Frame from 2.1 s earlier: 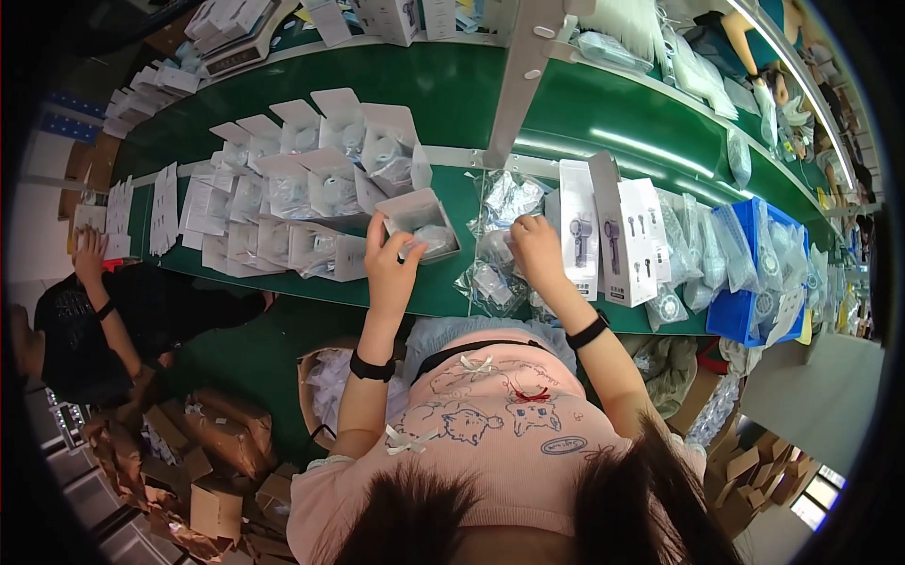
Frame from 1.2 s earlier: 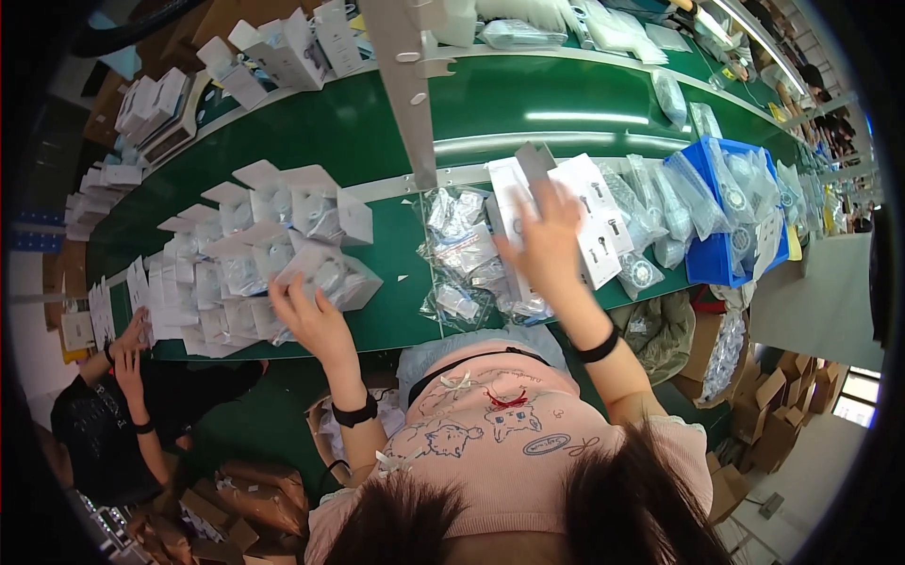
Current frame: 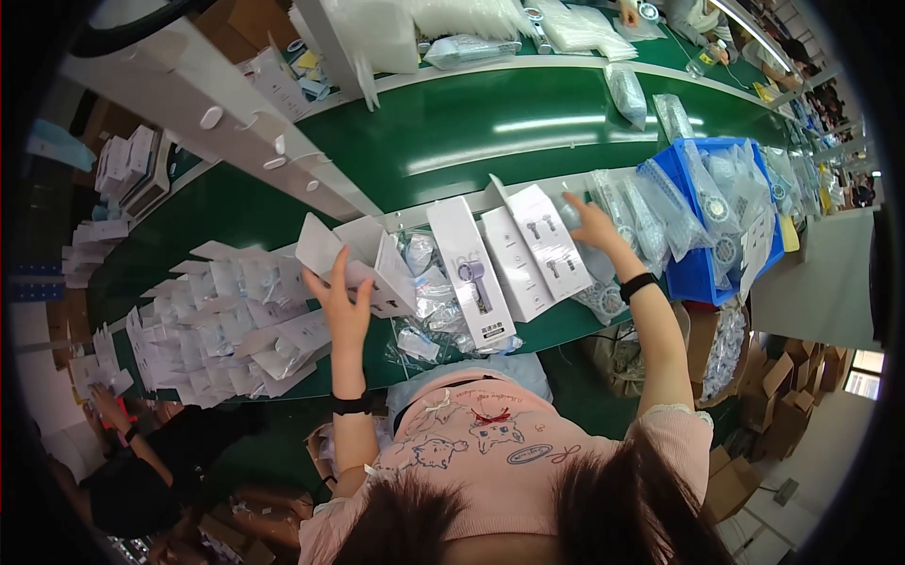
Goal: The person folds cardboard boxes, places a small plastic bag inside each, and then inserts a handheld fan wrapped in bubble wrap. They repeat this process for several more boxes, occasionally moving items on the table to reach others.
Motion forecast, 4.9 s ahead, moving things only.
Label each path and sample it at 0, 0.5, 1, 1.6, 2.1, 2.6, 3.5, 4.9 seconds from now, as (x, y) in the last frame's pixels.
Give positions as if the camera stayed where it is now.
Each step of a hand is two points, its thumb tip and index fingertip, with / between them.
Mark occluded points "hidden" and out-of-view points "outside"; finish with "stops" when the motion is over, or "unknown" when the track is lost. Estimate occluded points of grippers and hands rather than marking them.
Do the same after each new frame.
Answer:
white cardboard fan box: (365, 268) (404, 281) (333, 287) (339, 286) (339, 282) (337, 285) (308, 316) (308, 316)
white cardboard fan box: (471, 274) (471, 274) (471, 274) (471, 274) (471, 274) (471, 274) (471, 274) (432, 254)
bubble-wrapped handheld fan: (588, 237) (526, 244) (330, 307) (340, 304) hidden hidden hidden hidden
bubble-wrapped handheld fan: (626, 93) (626, 93) (626, 93) (626, 93) (626, 93) (626, 93) (626, 93) (555, 101)
small plastic accessory bag: hidden hidden hidden (415, 256) (356, 304) (343, 294) (316, 326) (316, 326)
left hand: (376, 286)/(329, 250) (413, 319)/(378, 295) (362, 322)/(314, 325) (365, 308)/(329, 301) (336, 297)/(327, 299) (334, 300)/(330, 301) (446, 281)/(408, 249) (447, 289)/(413, 239)
right hand: (573, 237)/(568, 193) (568, 219)/(610, 168) (395, 291)/(390, 266) (415, 283)/(411, 270) (363, 296)/(352, 290) (367, 314)/(356, 302) (500, 227)/(496, 211) (546, 92)/(562, 70)

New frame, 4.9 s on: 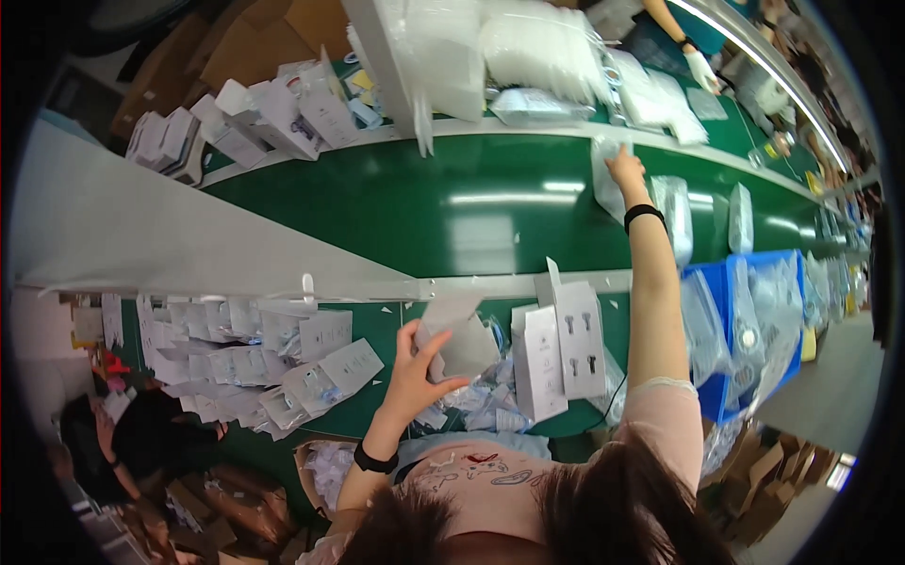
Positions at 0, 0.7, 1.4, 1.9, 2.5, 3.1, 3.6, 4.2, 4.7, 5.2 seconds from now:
white cardboard fan box: (458, 339) (422, 344) (394, 355) (406, 356) (405, 356) (343, 339) (355, 342) stops
white cardboard fan box: (580, 339) (580, 339) (580, 339) (580, 339) (580, 339) (580, 339) (579, 317) (485, 353) (474, 322) (463, 329)
bubble-wrapped handheld fan: (612, 179) (447, 317) (388, 402) hidden hidden hidden hidden hidden hidden hidden
bubble-wrapped handheld fan: (673, 219) (673, 219) (673, 219) (673, 219) (673, 219) (673, 219) (673, 219) (673, 219) (575, 205) (529, 327)
small plastic accessory bag: hidden hidden (493, 326) (408, 381) (410, 360) (363, 350) stops
left hand: (466, 378)/(442, 327) (466, 359)/(414, 339) (416, 374)/(385, 352) (396, 356)/(385, 349) (395, 352)/(385, 350) (360, 363)/(338, 345) (533, 350)/(512, 304) (487, 404)/(461, 326) (470, 363)/(462, 322) (482, 362)/(438, 335)
right hand: (604, 162)/(624, 140) (461, 321)/(499, 276) (500, 320)/(493, 311) (454, 385)/(426, 380) (424, 397)/(411, 378) (391, 359)/(386, 321) (562, 333)/(584, 306) (520, 382)/(515, 315) (575, 201)/(604, 162) (519, 313)/(563, 281)

